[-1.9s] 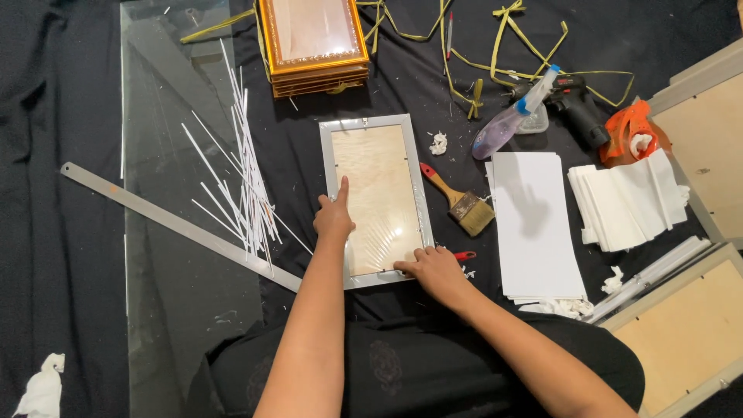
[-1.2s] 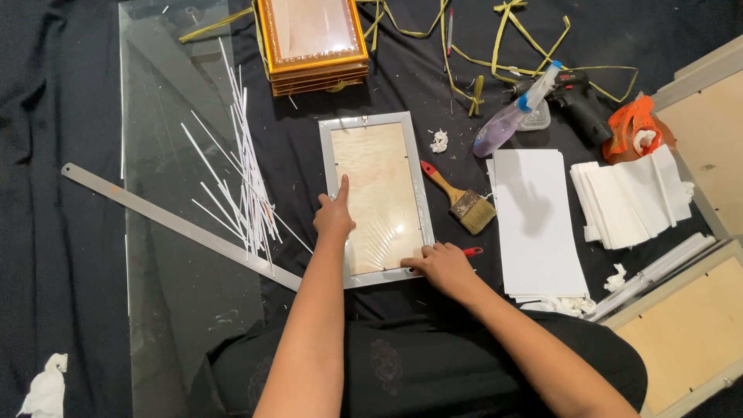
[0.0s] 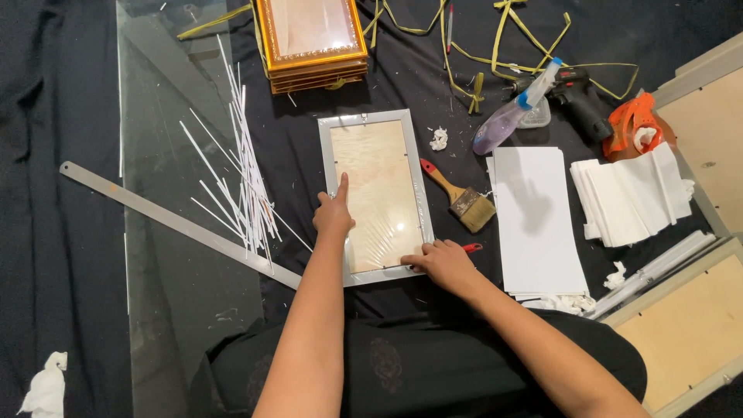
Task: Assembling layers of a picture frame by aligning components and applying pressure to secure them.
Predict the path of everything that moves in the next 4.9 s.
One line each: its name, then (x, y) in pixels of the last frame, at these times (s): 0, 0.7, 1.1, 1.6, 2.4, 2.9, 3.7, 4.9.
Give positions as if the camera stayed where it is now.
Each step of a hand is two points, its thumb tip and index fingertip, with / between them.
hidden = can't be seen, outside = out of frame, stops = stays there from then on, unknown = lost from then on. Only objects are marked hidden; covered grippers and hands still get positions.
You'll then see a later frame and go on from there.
red utility knife: (463, 250) (480, 247) (496, 244) (501, 241) (445, 243) (355, 175) (345, 178) (344, 186)
left hand: (352, 222)/(342, 176) (352, 222)/(342, 177) (352, 222)/(342, 177) (352, 222)/(342, 176) (351, 223)/(331, 191) (349, 229)/(331, 191) (347, 230)/(326, 188) (346, 229)/(326, 189)
right hand: (414, 270)/(407, 264) (431, 266)/(425, 261) (451, 265)/(448, 259) (454, 263)/(449, 256) (433, 230)/(434, 213) (343, 161)/(344, 140) (333, 157)/(334, 137) (333, 174)/(335, 151)

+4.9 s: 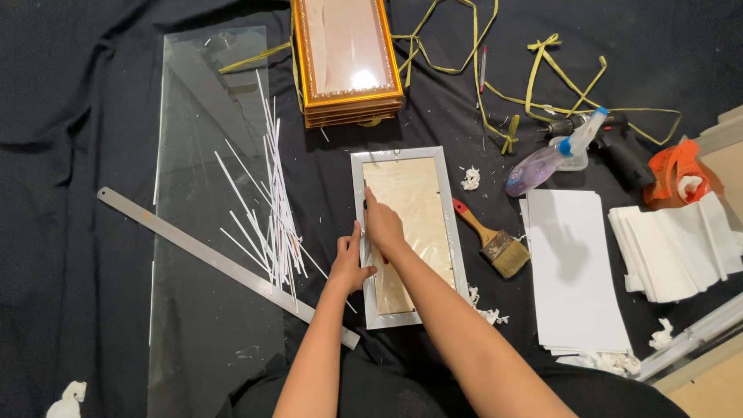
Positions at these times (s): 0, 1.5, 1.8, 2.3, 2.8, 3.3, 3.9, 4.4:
red utility knife: (375, 224) (376, 229) (378, 240) (376, 240) (372, 244) (373, 254) (375, 274) (379, 296)
right hand: (365, 212)/(368, 188) (367, 214)/(368, 192) (373, 231)/(375, 206) (370, 232)/(372, 207) (366, 237)/(370, 213) (368, 245)/(371, 221) (373, 270)/(374, 245) (379, 292)/(379, 266)

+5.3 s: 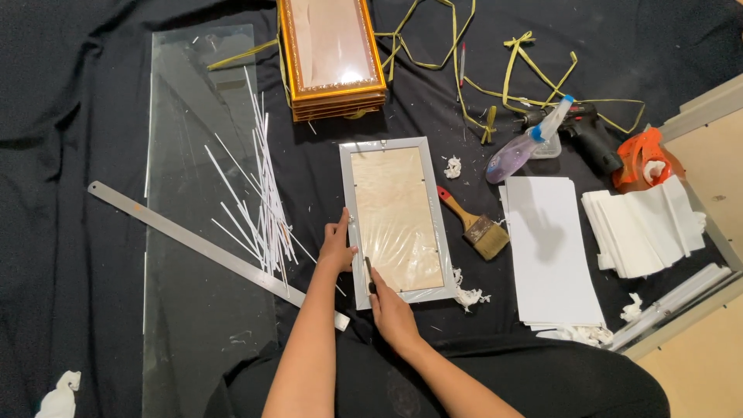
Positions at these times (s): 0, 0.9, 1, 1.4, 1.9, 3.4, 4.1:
red utility knife: (375, 297) (372, 305) (373, 306) (377, 320) (384, 333) (466, 251) (464, 252)
clear plastic wrap film: (397, 219) (397, 219) (397, 219) (397, 219) (397, 219) (387, 179) (385, 121)
left hand: (355, 249)/(344, 209) (355, 248)/(345, 208) (356, 249)/(345, 209) (355, 248)/(344, 209) (355, 248)/(345, 209) (343, 156)/(348, 155) (377, 161)/(376, 151)
right hand: (372, 295)/(374, 268) (369, 301)/(370, 275) (370, 302)/(370, 275) (375, 320)/(371, 289) (379, 329)/(374, 301) (459, 252)/(463, 232) (459, 256)/(465, 235)

